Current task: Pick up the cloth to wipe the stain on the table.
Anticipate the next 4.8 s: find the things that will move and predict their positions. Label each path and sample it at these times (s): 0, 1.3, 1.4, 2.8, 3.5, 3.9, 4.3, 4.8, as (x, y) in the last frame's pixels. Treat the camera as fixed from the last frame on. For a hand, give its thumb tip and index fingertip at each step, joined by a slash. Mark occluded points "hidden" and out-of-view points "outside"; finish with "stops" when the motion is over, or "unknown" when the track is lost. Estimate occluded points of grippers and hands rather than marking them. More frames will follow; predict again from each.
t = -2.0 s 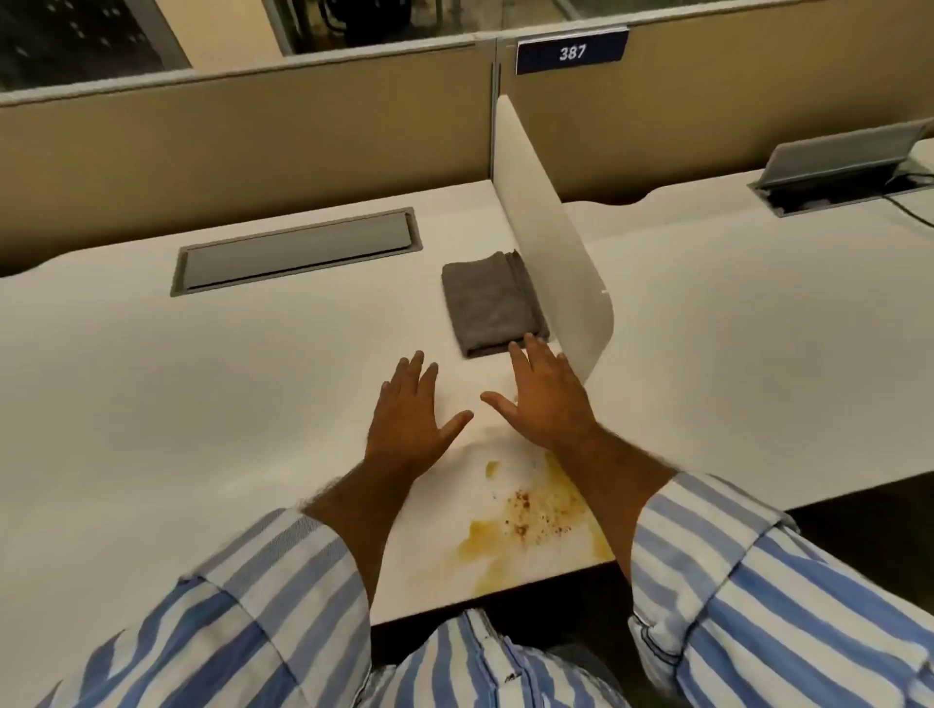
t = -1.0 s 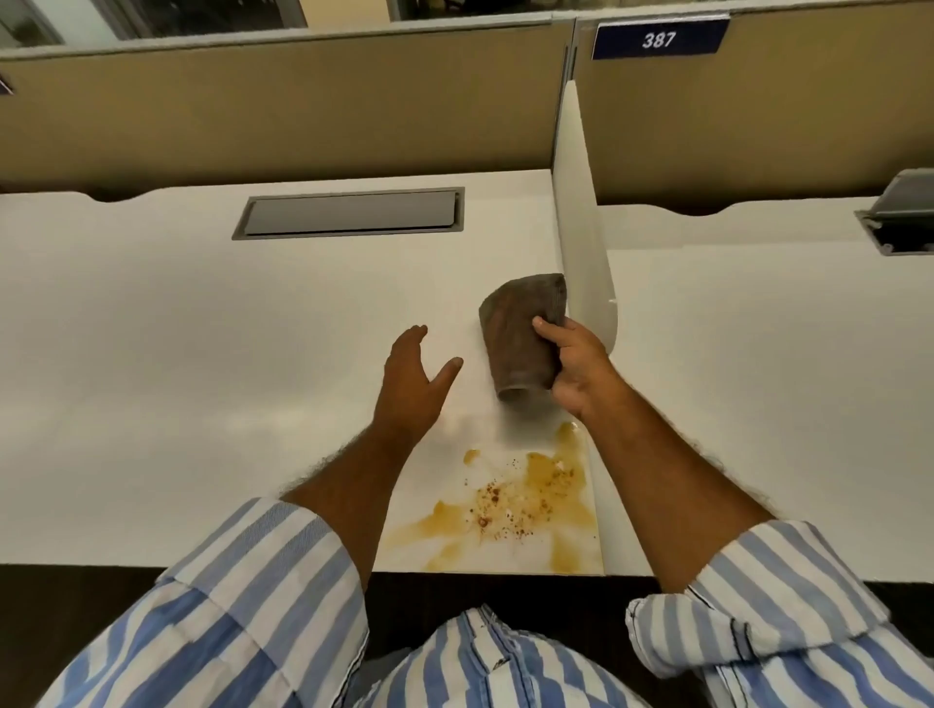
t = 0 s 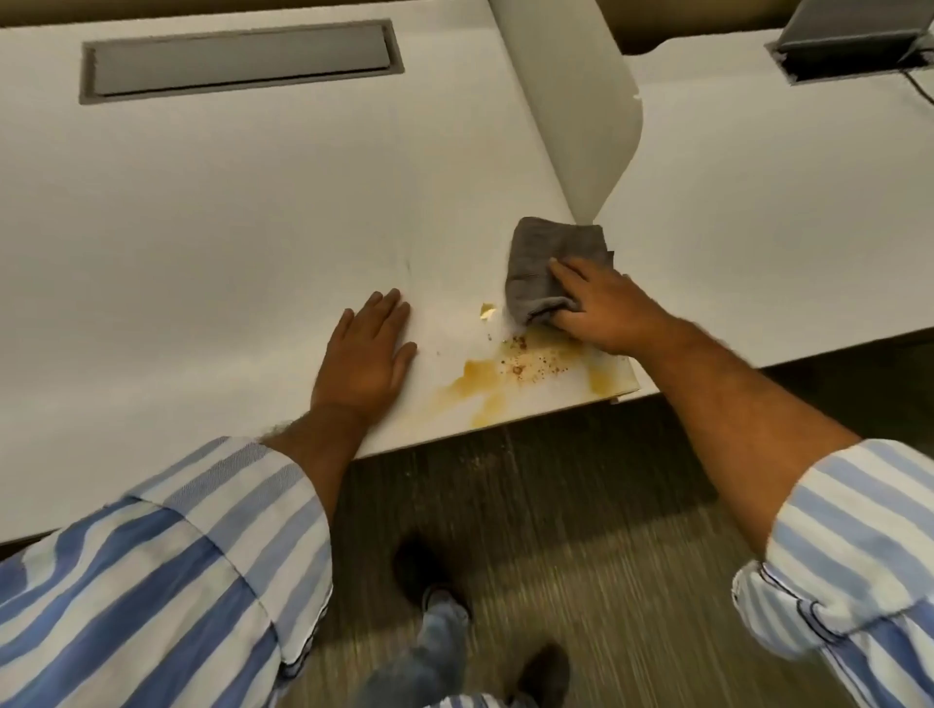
gray cleaning cloth: (555, 269) (536, 334) (528, 317) (491, 362) (471, 383) (571, 348) (605, 325) (514, 374)
left hand: (408, 343)/(400, 306) (392, 353)/(386, 320) (391, 352)/(384, 319) (362, 374)/(352, 329) (346, 354)/(335, 309) stops
right hand: (547, 308)/(553, 267) (531, 355)/(531, 317) (537, 319)/(538, 302) (430, 392)/(479, 334) (441, 430)/(425, 398) (595, 363)/(583, 333) (588, 351)/(577, 326) (479, 409)/(468, 384)

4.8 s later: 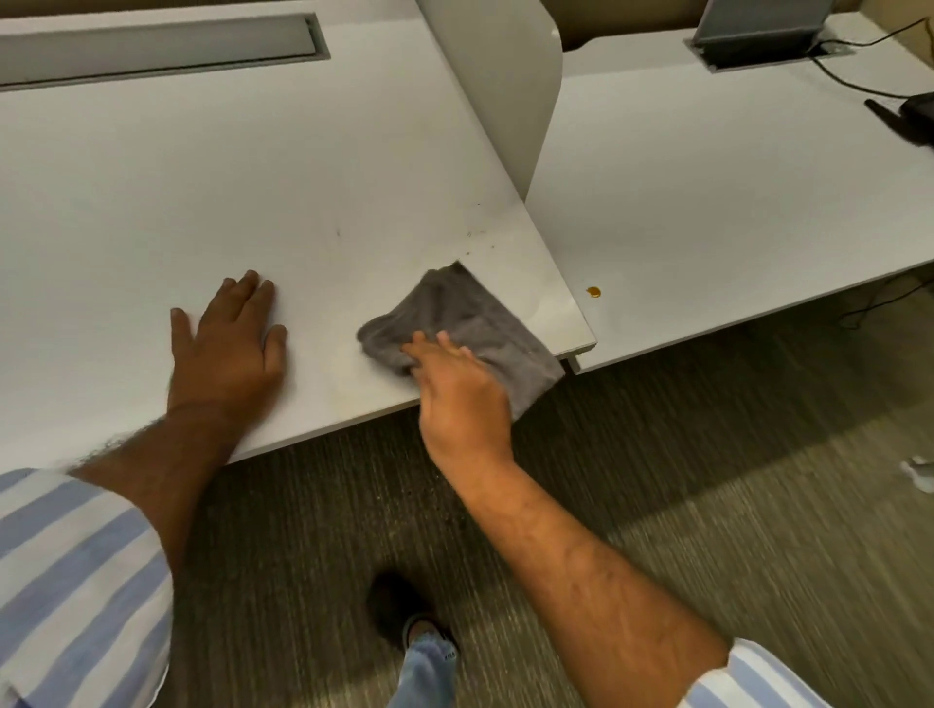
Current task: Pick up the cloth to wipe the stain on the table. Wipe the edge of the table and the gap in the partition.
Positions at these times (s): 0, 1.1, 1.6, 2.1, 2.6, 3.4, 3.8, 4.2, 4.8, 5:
gray cleaning cloth: (461, 336) (405, 325) (371, 204) (456, 329) (565, 297) (630, 391) (558, 378) (480, 401) (379, 480) (554, 384)
left hand: (272, 329)/(259, 286) (272, 326)/(259, 280) (270, 324)/(255, 277) (295, 324)/(292, 283) (483, 271)/(457, 229) (518, 293)/(465, 231) (515, 312)/(467, 235) (504, 313)/(468, 235) (515, 316)/(472, 240) (512, 311)/(471, 236)
right hand: (423, 370)/(408, 345) (373, 374)/(354, 338) (336, 203)/(342, 192) (459, 381)/(434, 357) (562, 288)/(549, 266) (642, 400)/(634, 381) (549, 389)/(564, 366) (456, 411)/(472, 384) (399, 479)/(390, 465) (554, 393)/(555, 373)

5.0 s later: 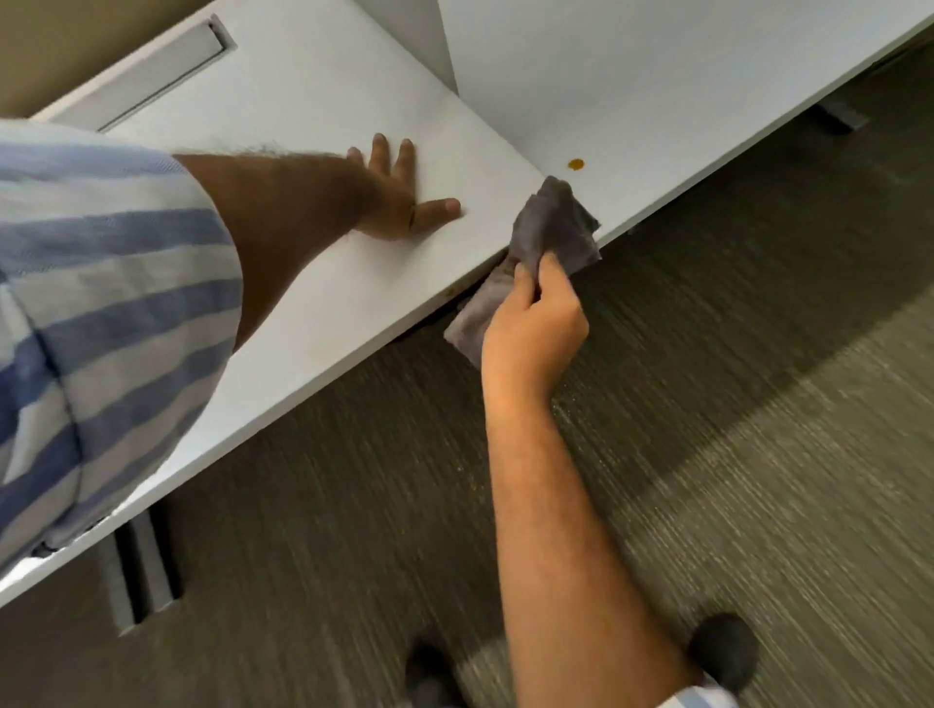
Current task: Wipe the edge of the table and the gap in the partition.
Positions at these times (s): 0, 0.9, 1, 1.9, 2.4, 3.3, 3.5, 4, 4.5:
gray cleaning cloth: (525, 263) (474, 288) (529, 252) (487, 282) (489, 312) (612, 120) (543, 101) (546, 172) (593, 148)
left hand: (464, 207)/(405, 151) (462, 210)/(406, 153) (463, 210)/(405, 154) (457, 218)/(400, 155) (460, 217)/(400, 155) (452, 141)/(396, 130) (459, 129)/(396, 129) (441, 149)/(392, 136) (445, 147)/(393, 139)
right hand: (528, 272)/(525, 250) (499, 284)/(503, 273) (541, 260)/(547, 248) (458, 298)/(464, 291) (513, 264)/(510, 257) (620, 82)/(604, 77) (541, 81)/(520, 79) (577, 189)/(547, 166) (597, 134)/(577, 122)

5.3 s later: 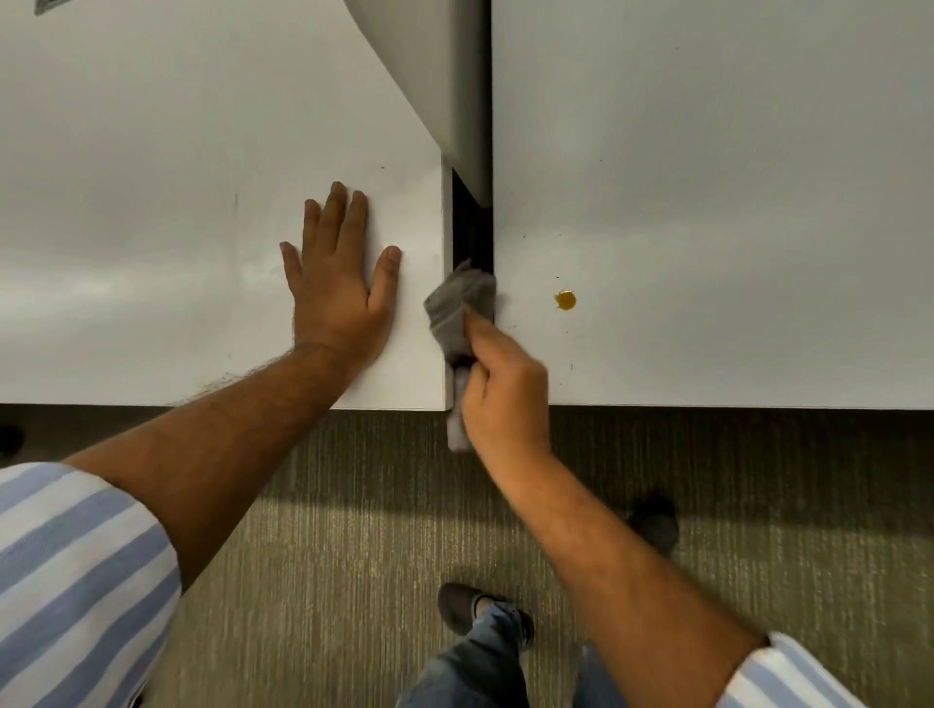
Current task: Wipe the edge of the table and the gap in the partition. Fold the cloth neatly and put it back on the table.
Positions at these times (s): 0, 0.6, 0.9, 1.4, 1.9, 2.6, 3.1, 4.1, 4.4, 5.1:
gray cleaning cloth: (460, 336) (463, 387) (497, 502) (469, 538) outside (133, 611) (214, 432) (118, 123) (107, 151) (130, 169)
left hand: (386, 247)/(350, 195) (386, 248)/(351, 195) (386, 248)/(353, 197) (364, 465)/(356, 405) outside/(149, 696) outside/(42, 559) (51, 369)/(69, 293) outside/(110, 78) (18, 165)/(107, 91) (82, 128)/(107, 121)
right hand: (470, 338)/(457, 303) (478, 404)/(458, 398) (538, 493)/(526, 455) (504, 551)/(488, 516) outside/(226, 693) (142, 690)/(164, 553) (223, 330)/(145, 365) (160, 137)/(103, 50) (98, 136)/(104, 69) (127, 139)/(140, 111)

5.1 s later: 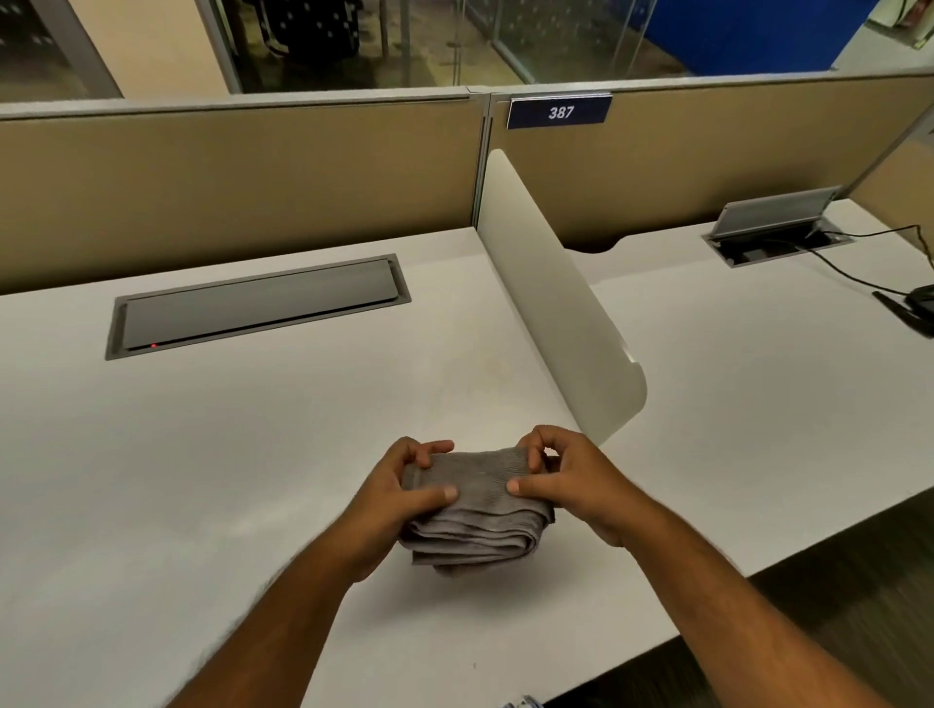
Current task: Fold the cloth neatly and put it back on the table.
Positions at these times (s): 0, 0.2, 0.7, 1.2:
gray cleaning cloth: (476, 505) (478, 505) (486, 357) (487, 361)
left hand: (445, 483)/(433, 471) (457, 492)/(453, 432) (494, 400)/(499, 353) (507, 440)/(492, 380)
right hand: (508, 486)/(535, 469) (518, 522)/(510, 461) (509, 393)/(515, 358) (512, 418)/(513, 360)

